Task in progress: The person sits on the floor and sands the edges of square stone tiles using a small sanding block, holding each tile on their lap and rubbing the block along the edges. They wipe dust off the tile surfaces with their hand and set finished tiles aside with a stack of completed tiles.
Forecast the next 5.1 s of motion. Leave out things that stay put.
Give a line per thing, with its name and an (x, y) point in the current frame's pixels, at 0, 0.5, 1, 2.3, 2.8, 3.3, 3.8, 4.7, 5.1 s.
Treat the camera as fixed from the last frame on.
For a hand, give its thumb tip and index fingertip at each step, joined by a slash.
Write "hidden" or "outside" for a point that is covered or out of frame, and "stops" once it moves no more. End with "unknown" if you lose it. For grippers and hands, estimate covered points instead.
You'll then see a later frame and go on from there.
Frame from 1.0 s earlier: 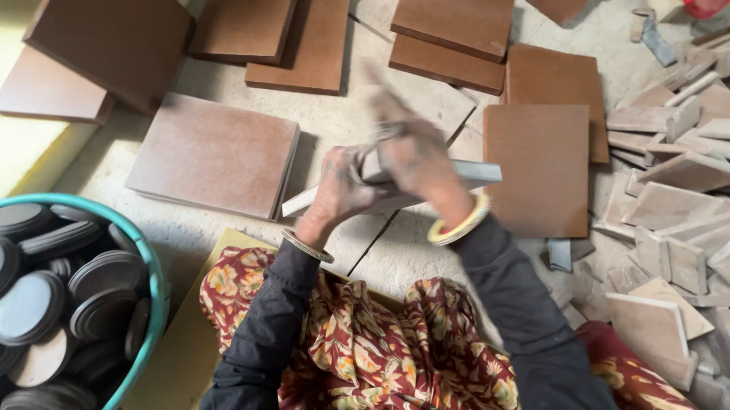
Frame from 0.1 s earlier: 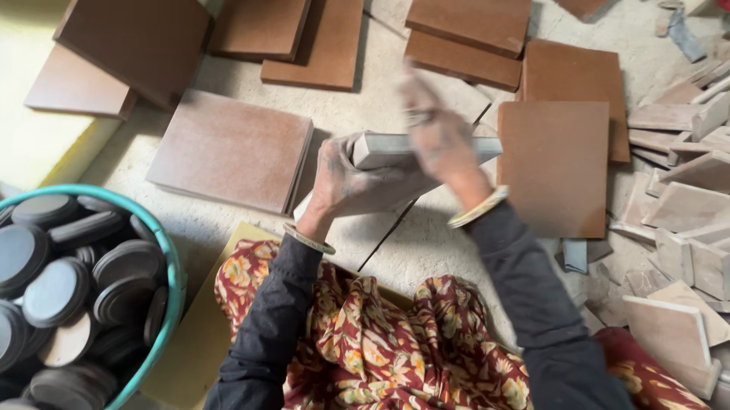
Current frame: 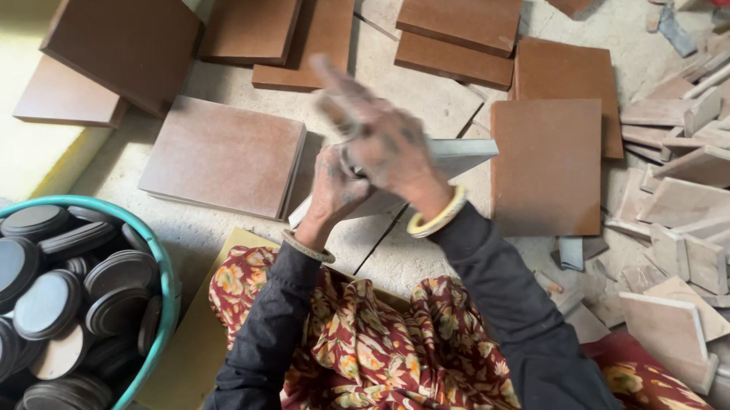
dusty pinkish-brown stone tile: (394, 184) (392, 180) (371, 178) (358, 203) (343, 203) (343, 192) (360, 182) (361, 170) (372, 174)
small blue-grey sanding block: (340, 117) (340, 123) hidden (305, 144) (302, 156) (350, 147) (391, 179) (433, 210) (458, 231)
left hand: (388, 171)/(378, 153) (371, 167)/(367, 155) (360, 175)/(345, 152) (337, 206)/(322, 171) (328, 201)/(313, 172) (339, 184)/(322, 150) (348, 173)/(331, 152) (311, 183)/(322, 190) (347, 212)/(360, 224)
right hand: (352, 121)/(337, 85) (359, 120)/(363, 135) (405, 78)/(402, 102) (317, 118)/(313, 123) (330, 135)/(315, 127) (333, 162)/(334, 135) (434, 111)/(409, 122) (434, 219)/(433, 200) (453, 234)/(465, 226)

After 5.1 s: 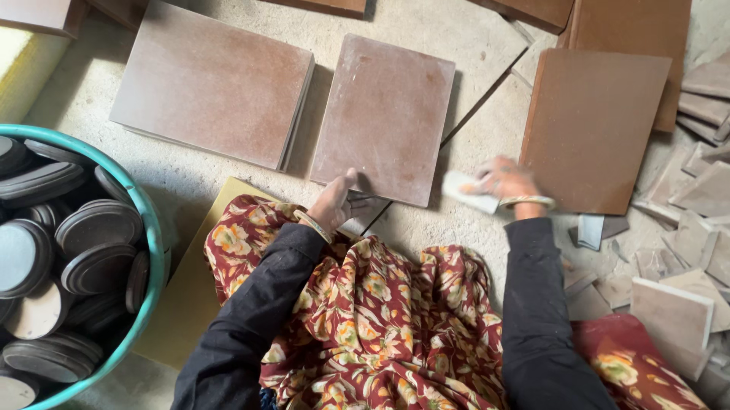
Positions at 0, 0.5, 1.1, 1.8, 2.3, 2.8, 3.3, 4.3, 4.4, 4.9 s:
small blue-grey sanding block: (470, 191) (387, 172) (400, 134) (368, 58) (374, 59) (363, 54) (366, 51) (343, 202) (388, 210) (434, 131)
left hand: (354, 162)/(365, 175) (300, 82)/(303, 82) (181, 83)/(192, 87) (189, 86)/(202, 88) (194, 90)/(207, 91) (188, 92)/(199, 93) (180, 89)/(191, 88) (146, 101)/(161, 103) (131, 104)/(147, 109) (206, 79)/(212, 86)
right hand: (464, 194)/(478, 186) (383, 193)/(365, 178) (385, 170)/(408, 135) (329, 81)/(377, 46) (349, 95)/(381, 61) (348, 103)/(357, 54) (349, 99)/(370, 60) (353, 252)/(352, 202) (390, 255)/(391, 203) (412, 177)/(441, 145)

